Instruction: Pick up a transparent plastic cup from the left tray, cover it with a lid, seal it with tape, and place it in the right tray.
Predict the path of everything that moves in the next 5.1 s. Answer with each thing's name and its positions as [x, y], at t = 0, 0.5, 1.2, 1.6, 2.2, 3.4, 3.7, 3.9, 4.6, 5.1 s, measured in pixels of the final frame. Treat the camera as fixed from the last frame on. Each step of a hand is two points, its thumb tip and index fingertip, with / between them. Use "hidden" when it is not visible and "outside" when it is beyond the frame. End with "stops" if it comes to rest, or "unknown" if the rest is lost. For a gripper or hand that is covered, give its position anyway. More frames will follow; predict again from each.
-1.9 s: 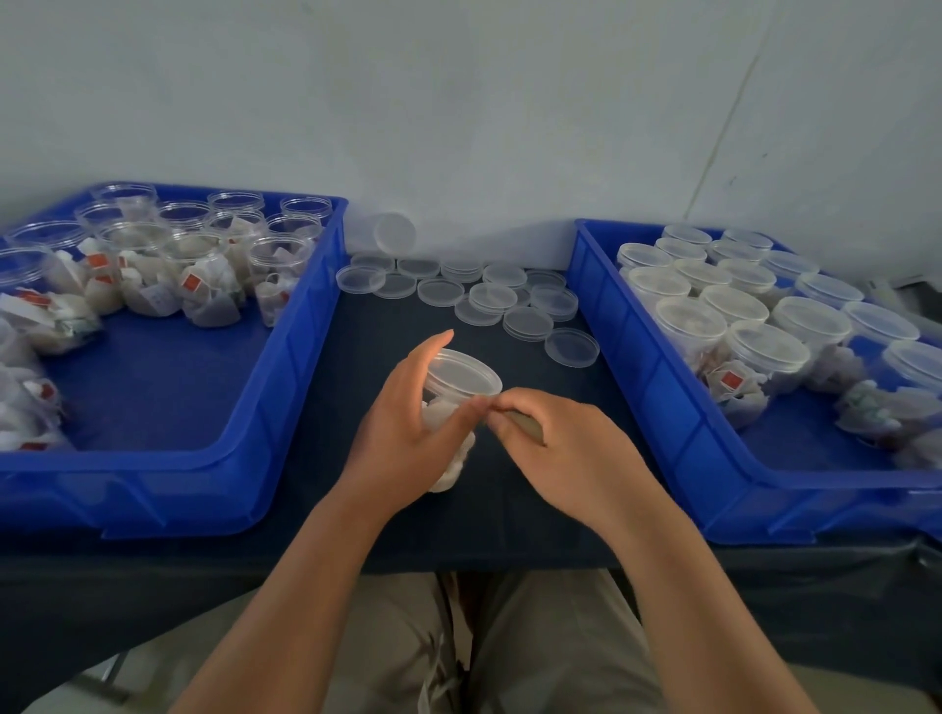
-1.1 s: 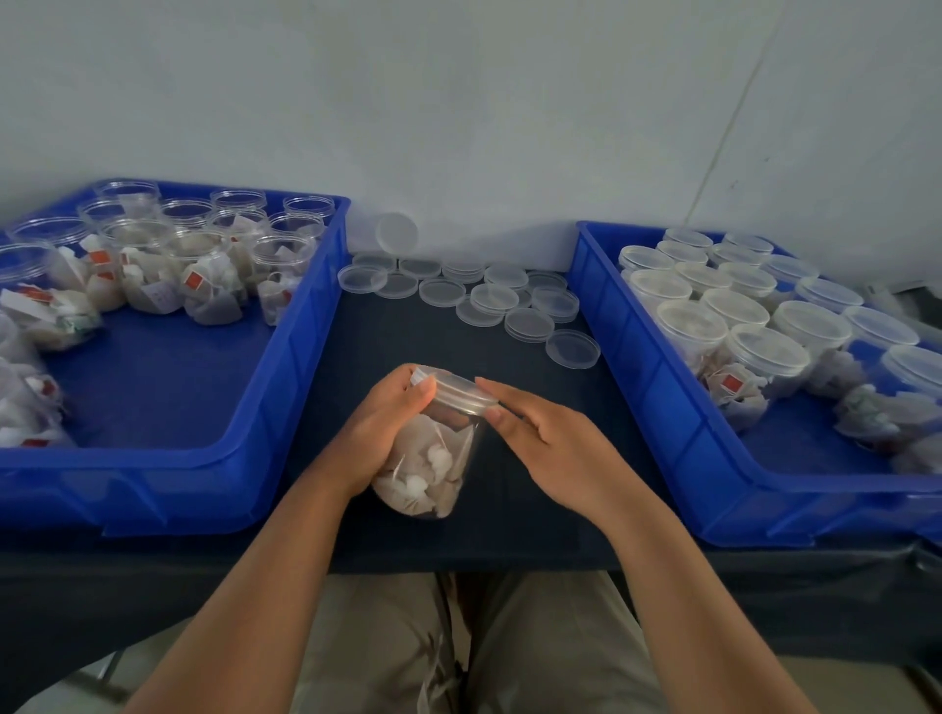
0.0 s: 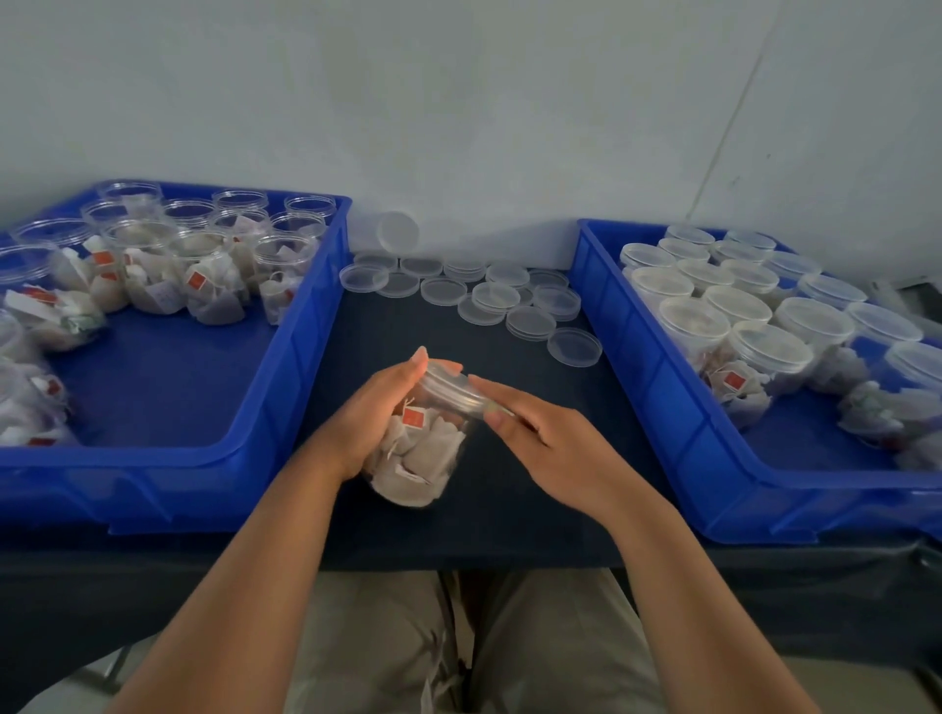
clear lidded cup of tea bags: [424, 434] [440, 414] [428, 437] [445, 412] [419, 438] [417, 439] [428, 435] [445, 405] [426, 429] [360, 371]
roll of yellowish tape: [512, 417] [515, 414] [519, 424] [518, 433] [514, 419] [507, 414] [508, 417] [509, 419] [511, 425] [554, 478]
left hand: [432, 355]/[460, 379] [501, 392]/[434, 344] [449, 358]/[446, 394] [504, 403]/[438, 346] [432, 351]/[448, 357] [425, 358]/[441, 375] [430, 359]/[424, 352] [504, 402]/[425, 343] [483, 411]/[440, 342] [400, 318]/[343, 298]
right hand: [486, 412]/[472, 367] [488, 414]/[481, 373] [492, 412]/[480, 375] [487, 421]/[473, 387] [505, 410]/[486, 363] [492, 410]/[480, 363] [492, 416]/[481, 373] [488, 422]/[473, 374] [475, 414]/[466, 426] [506, 520]/[505, 525]

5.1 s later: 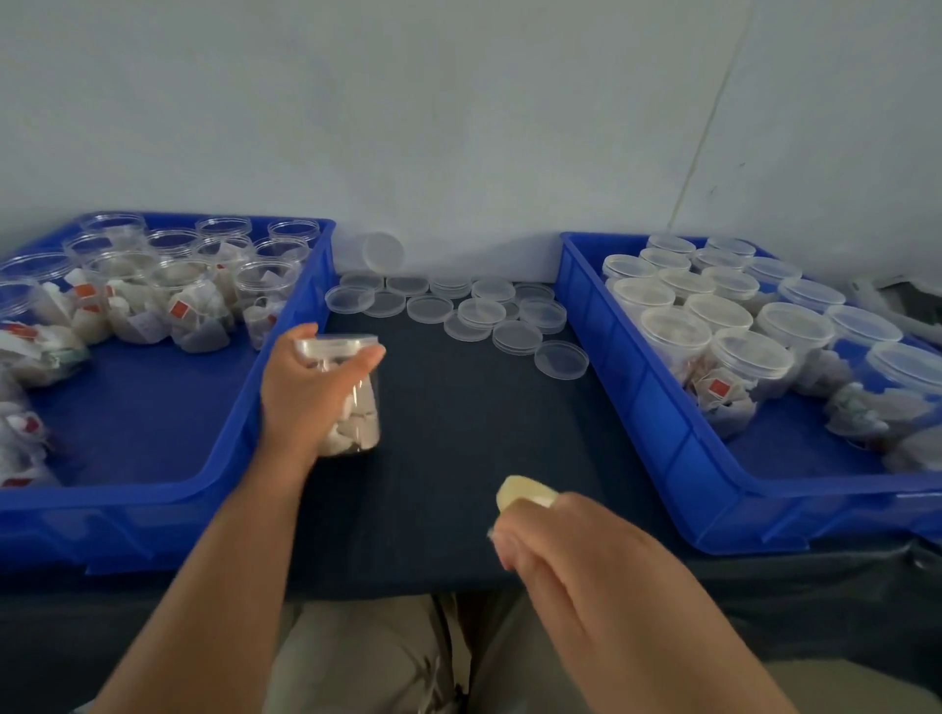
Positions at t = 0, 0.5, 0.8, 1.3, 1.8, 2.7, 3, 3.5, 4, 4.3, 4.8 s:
clear lidded cup of tea bags: [341, 395] [420, 443] [420, 457] [443, 478] [447, 475] [749, 290] [733, 368] [685, 358] [675, 349] stops
roll of yellowish tape: [530, 501] [538, 459] [520, 455] hidden hidden [506, 452] stops
left hand: [379, 340]/[323, 322] [450, 395]/[411, 346] [444, 408]/[410, 358] [421, 382]/[443, 364] [419, 377]/[446, 358] [715, 289]/[701, 262] [717, 380]/[723, 386] [721, 401]/[721, 407] [672, 367]/[662, 389] [561, 395]/[528, 446] [174, 317]/[188, 316]
right hand: [486, 545]/[486, 549] [494, 508]/[468, 457] [491, 524]/[453, 461] [434, 431]/[467, 349] [482, 408]/[483, 351] [711, 334]/[757, 257] [706, 406]/[745, 375] [676, 385]/[685, 319] [681, 309]/[694, 273] [558, 334]/[566, 393] [400, 479]/[430, 509]

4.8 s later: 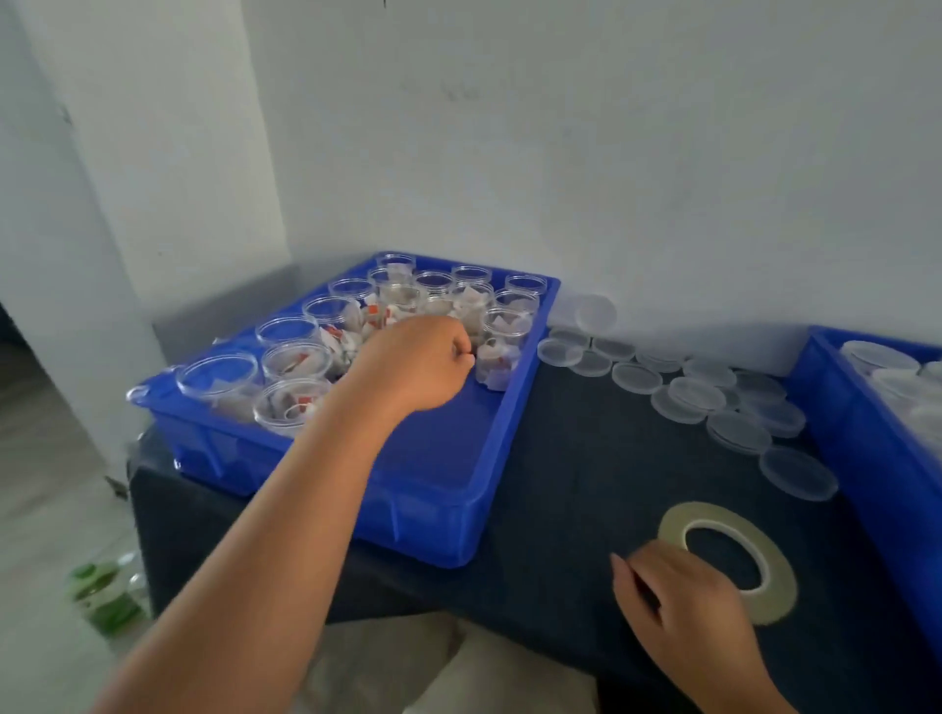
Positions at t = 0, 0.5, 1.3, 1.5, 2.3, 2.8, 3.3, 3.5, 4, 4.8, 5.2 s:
clear cup of tea bags: [502, 350] [502, 348] [625, 506] [629, 503] [637, 493] [631, 509] [627, 507] [628, 507] [623, 509] [634, 515] [625, 521]
round translucent plastic lid: [739, 430] [739, 430] [739, 430] [739, 430] [733, 431] [637, 474] [634, 465] [632, 466] [631, 470] [640, 478] [629, 481]
left hand: [464, 352]/[469, 352] [498, 356]/[493, 358] [649, 538]/[609, 525] [646, 537]/[620, 506] [668, 535]/[633, 515] [667, 544]/[592, 418] [658, 539]/[630, 467] [658, 541]/[639, 468] [654, 543]/[622, 460] [659, 552]/[623, 459] [635, 539]/[629, 473]
right hand: [620, 553]/[644, 596] [625, 551]/[654, 596] [658, 589]/[698, 558] [660, 592]/[711, 591] [712, 432]/[743, 424] [620, 517]/[630, 416] [592, 484]/[659, 463] [597, 493]/[659, 472] [592, 499]/[619, 443] [618, 519]/[625, 442] [597, 491]/[595, 447]

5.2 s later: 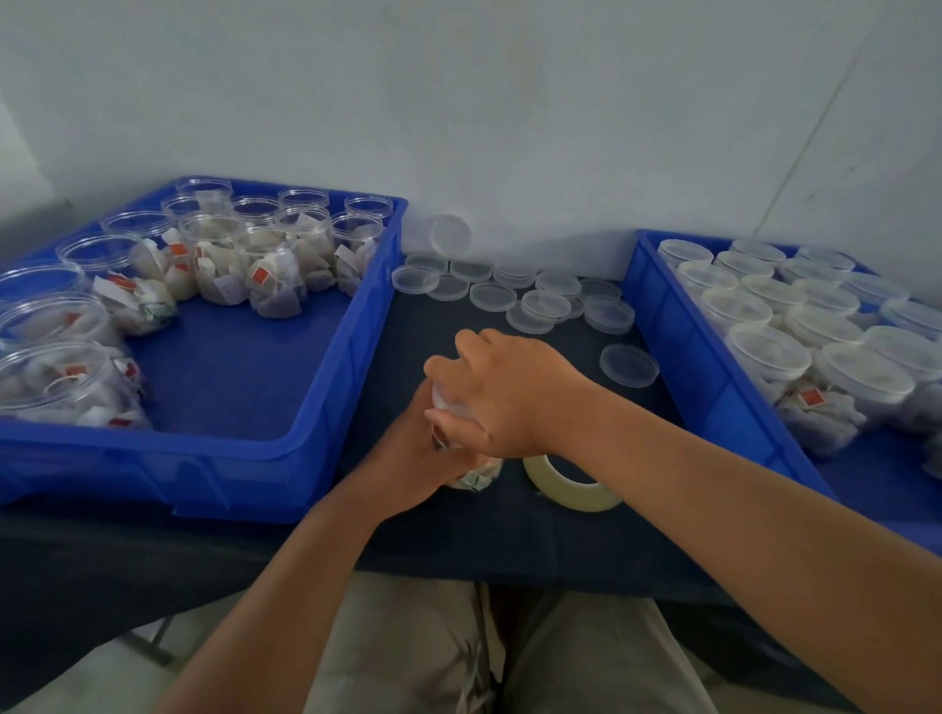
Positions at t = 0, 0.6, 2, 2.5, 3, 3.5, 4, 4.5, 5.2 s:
roll of yellowish tape: [575, 468] [580, 455] [570, 477] [567, 497] [577, 466] hidden hidden hidden [560, 440]
clear cup of tea bags: [468, 434] [464, 427] [474, 432] [474, 432] [474, 432] [480, 468] [476, 468] [467, 465] [480, 472]
round translucent plastic lid: [468, 395] [467, 392] [473, 398] [473, 398] [473, 398] [490, 408] [487, 411] [479, 405] [495, 409]
left hand: [483, 448]/[472, 388] [484, 464]/[447, 386] [576, 482]/[561, 434] [538, 469]/[519, 474] [469, 418]/[424, 377] [473, 397]/[458, 343] [514, 433]/[478, 383] [486, 403]/[472, 379] [461, 383]/[467, 376]
right hand: [435, 411]/[438, 368] [513, 497]/[559, 479] [581, 489]/[562, 466] [539, 507]/[544, 461] [560, 474]/[549, 513] [531, 436]/[515, 472] [519, 428]/[505, 464] [527, 445]/[498, 444] [525, 417]/[512, 392]

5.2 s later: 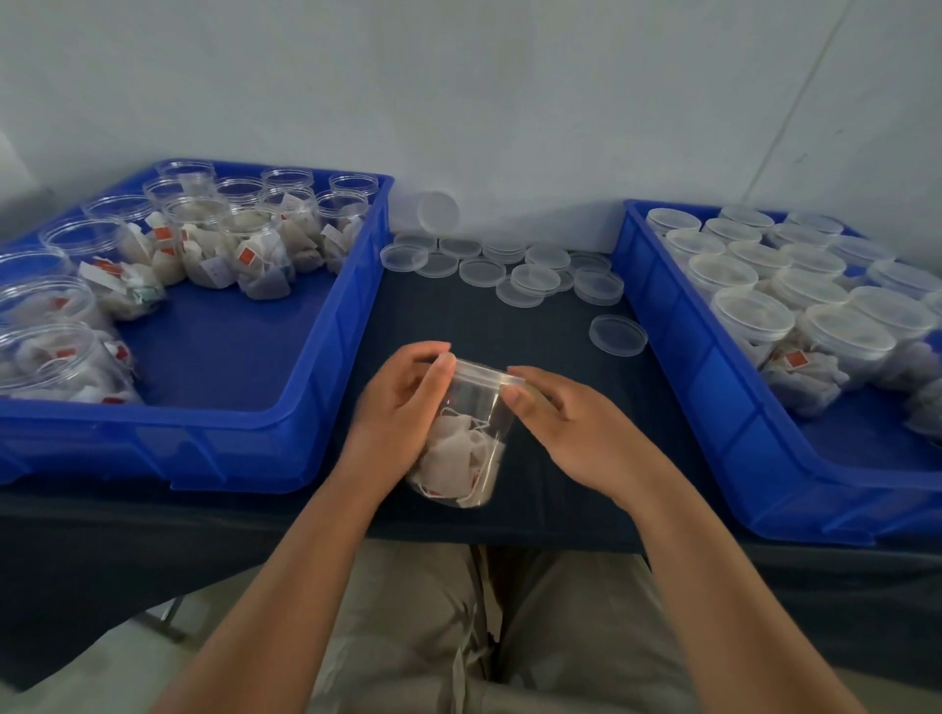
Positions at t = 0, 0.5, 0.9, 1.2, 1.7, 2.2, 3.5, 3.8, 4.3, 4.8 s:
roll of yellowish tape: [542, 400] [531, 426] [540, 408] [542, 408] [538, 415] [532, 397] [542, 405] [530, 409] [542, 403] [538, 406]
round translucent plastic lid: [480, 374] [458, 371] [472, 381] [479, 368] [478, 370] [473, 375] [486, 372] [467, 370] [483, 378] [471, 378]
left hand: [445, 350]/[452, 345] [464, 352]/[451, 342] [444, 349]/[477, 371] [445, 345]/[459, 370] [512, 376]/[465, 342] [448, 360]/[463, 380] [467, 351]/[459, 327] [508, 383]/[451, 333] [461, 355]/[484, 362] [521, 392]/[454, 334]
right hand: [508, 380]/[498, 360] [501, 425]/[502, 362] [521, 396]/[499, 355] [516, 394]/[504, 356] [515, 422]/[524, 353] [510, 394]/[491, 358] [517, 400]/[506, 362] [495, 413]/[495, 362] [523, 397]/[500, 359] [503, 400]/[493, 361]

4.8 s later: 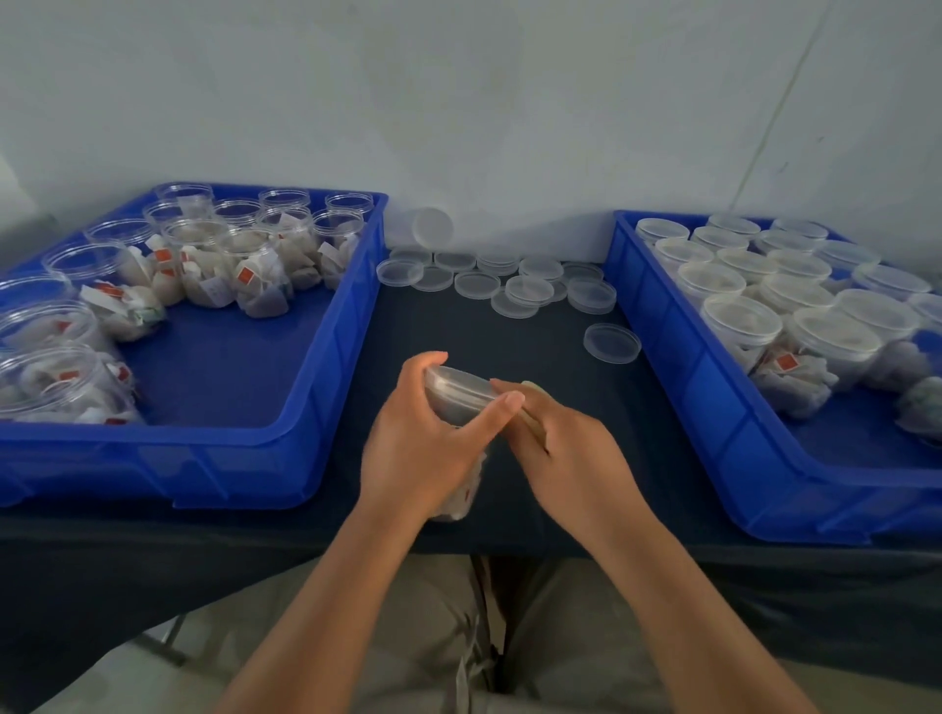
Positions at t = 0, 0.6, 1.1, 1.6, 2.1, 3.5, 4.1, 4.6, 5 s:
roll of yellowish tape: [533, 415] [529, 415] [557, 448] [569, 427] [552, 427] stops
clear cup of tea bags: [456, 440] [455, 428] [412, 373] [450, 423] [446, 431] [808, 274] [766, 356] hidden hidden
round translucent plastic lid: [467, 390] [469, 375] [417, 327] [452, 377] [446, 379] [840, 238] [770, 343] hidden hidden
left hand: [516, 402]/[450, 347] [495, 390]/[469, 349] [457, 328]/[408, 312] [486, 402]/[441, 355] [489, 408]/[448, 350] [768, 334]/[744, 262] [806, 412]/[794, 410] [630, 382]/[625, 396] [334, 337]/[315, 380]
right hand: [498, 410]/[488, 373] [494, 414]/[491, 437] [515, 482]/[541, 531] [517, 452]/[503, 398] [432, 414]/[451, 351] [774, 296]/[838, 209] [740, 376]/[782, 346] [699, 273]/[682, 270] [469, 440]/[503, 480]

